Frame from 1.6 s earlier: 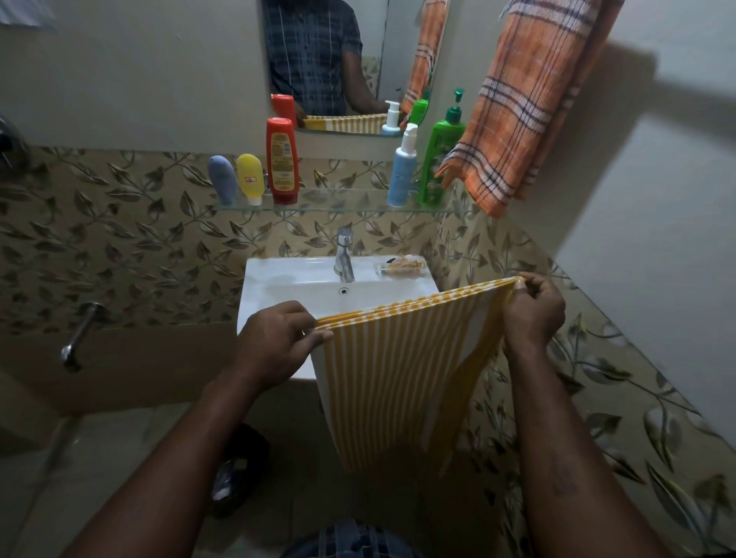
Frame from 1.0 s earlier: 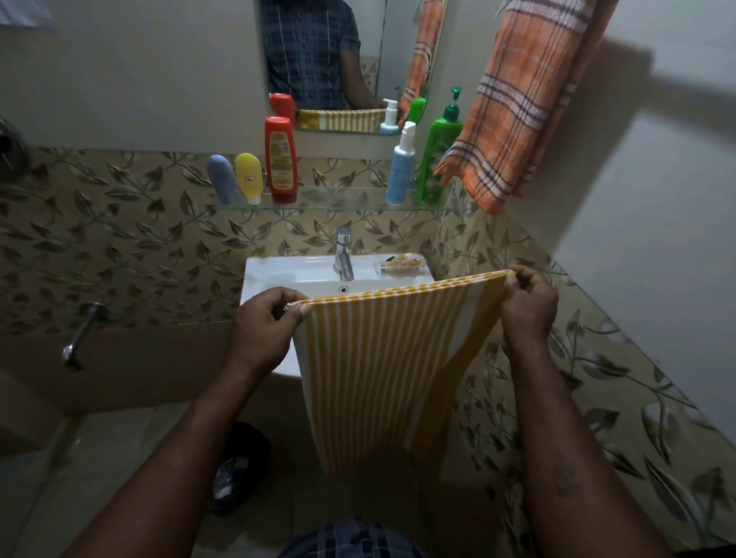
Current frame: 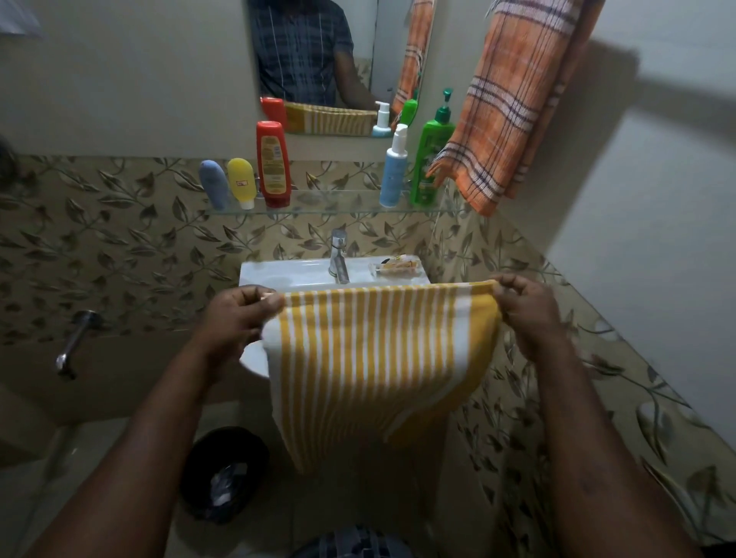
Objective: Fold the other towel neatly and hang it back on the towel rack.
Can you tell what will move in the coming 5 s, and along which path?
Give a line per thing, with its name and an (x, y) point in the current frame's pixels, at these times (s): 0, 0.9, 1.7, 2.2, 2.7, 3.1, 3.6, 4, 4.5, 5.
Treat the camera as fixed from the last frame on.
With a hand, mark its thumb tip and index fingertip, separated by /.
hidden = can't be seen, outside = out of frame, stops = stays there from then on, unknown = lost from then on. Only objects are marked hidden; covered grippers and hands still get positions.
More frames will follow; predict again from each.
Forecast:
yellow and white striped towel: (374, 362) (372, 405) (371, 414) (360, 403) (350, 363) (339, 361) (345, 357) (342, 358) (362, 355) (399, 332)
left hand: (286, 303)/(285, 308) (375, 322)/(372, 315) (362, 320)/(361, 312) (372, 304)/(358, 302) (347, 286)/(350, 277) (316, 293)/(324, 270) (301, 291)/(311, 281) (314, 261)/(333, 259) (346, 212)/(359, 209) (372, 300)/(379, 300)
right hand: (487, 290)/(486, 285) (389, 320)/(392, 313) (379, 325)/(384, 313) (394, 328)/(390, 309) (403, 288)/(416, 273) (405, 294)/(399, 286) (392, 300)/(392, 302) (420, 295)/(412, 288) (426, 281)/(416, 276) (459, 236)/(434, 245)

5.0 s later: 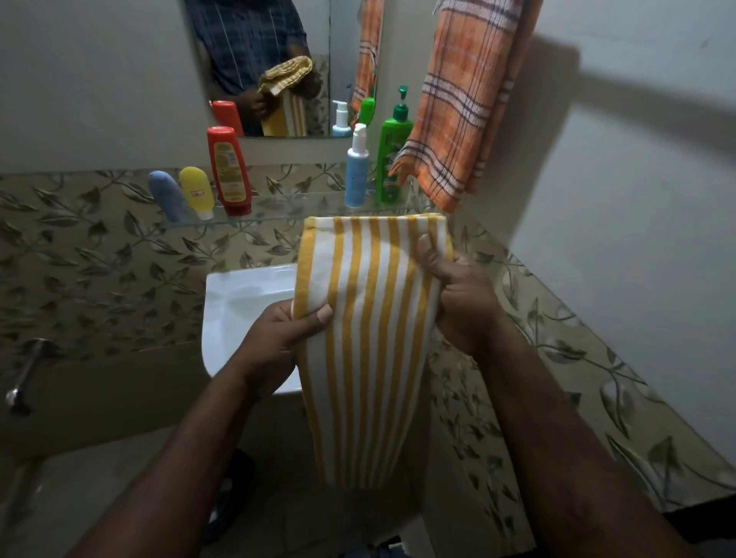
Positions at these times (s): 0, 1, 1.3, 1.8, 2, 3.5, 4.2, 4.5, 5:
yellow and white striped towel: (368, 339) (369, 355) (369, 370) (399, 346) (417, 311) (518, 138) (549, 162) (540, 170) (554, 193)
left hand: (337, 311)/(346, 309) (347, 295)/(358, 283) (349, 322)/(358, 312) (387, 302)/(394, 279) (406, 271)/(408, 251) outside (546, 37)/outside (520, 89)/(533, 94) (522, 146)/(538, 135)
right hand: (420, 238)/(397, 248) (403, 339)/(404, 320) (415, 314)/(413, 307) (450, 298)/(462, 278) (468, 273)/(480, 246) outside (721, 115)/outside (708, 129)/(714, 74) (672, 201)/(619, 187)

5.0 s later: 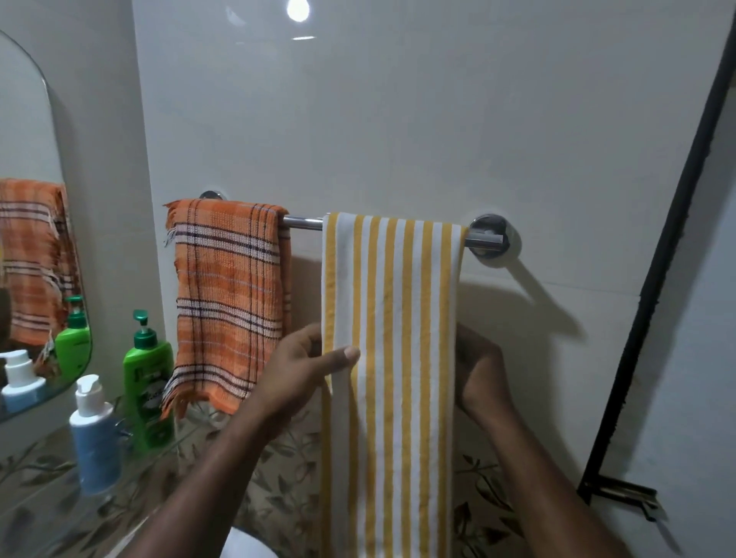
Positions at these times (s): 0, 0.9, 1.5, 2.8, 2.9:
yellow and white striped towel: (389, 374) (403, 368) (402, 361) (404, 318) (407, 315)
left hand: (352, 353)/(351, 336) (375, 374)/(368, 368) (375, 406)/(373, 381) (345, 420)/(324, 399) (347, 421)/(330, 398)
right hand: (447, 346)/(423, 352) (446, 401)/(441, 396) (441, 416)/(439, 406) (399, 423)/(414, 431) (401, 424)/(416, 433)

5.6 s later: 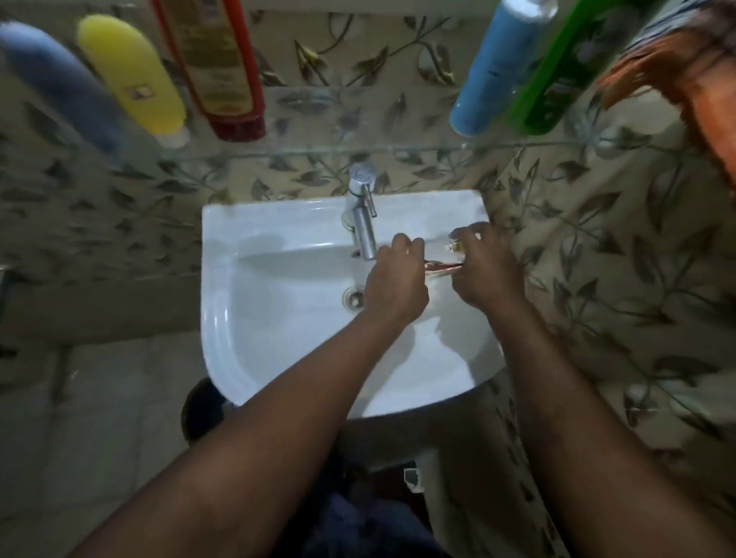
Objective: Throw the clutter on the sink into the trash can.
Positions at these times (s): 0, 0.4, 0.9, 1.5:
clear plastic packet with wrappers: (440, 258) (270, 377) (157, 475) (222, 425)
left hand: (407, 278)/(415, 246) (241, 405)/(226, 352) (149, 497)/(130, 474) (221, 447)/(201, 428)
right hand: (465, 274)/(454, 237) (297, 396)/(283, 348) (176, 490)/(179, 452) (237, 429)/(226, 408)

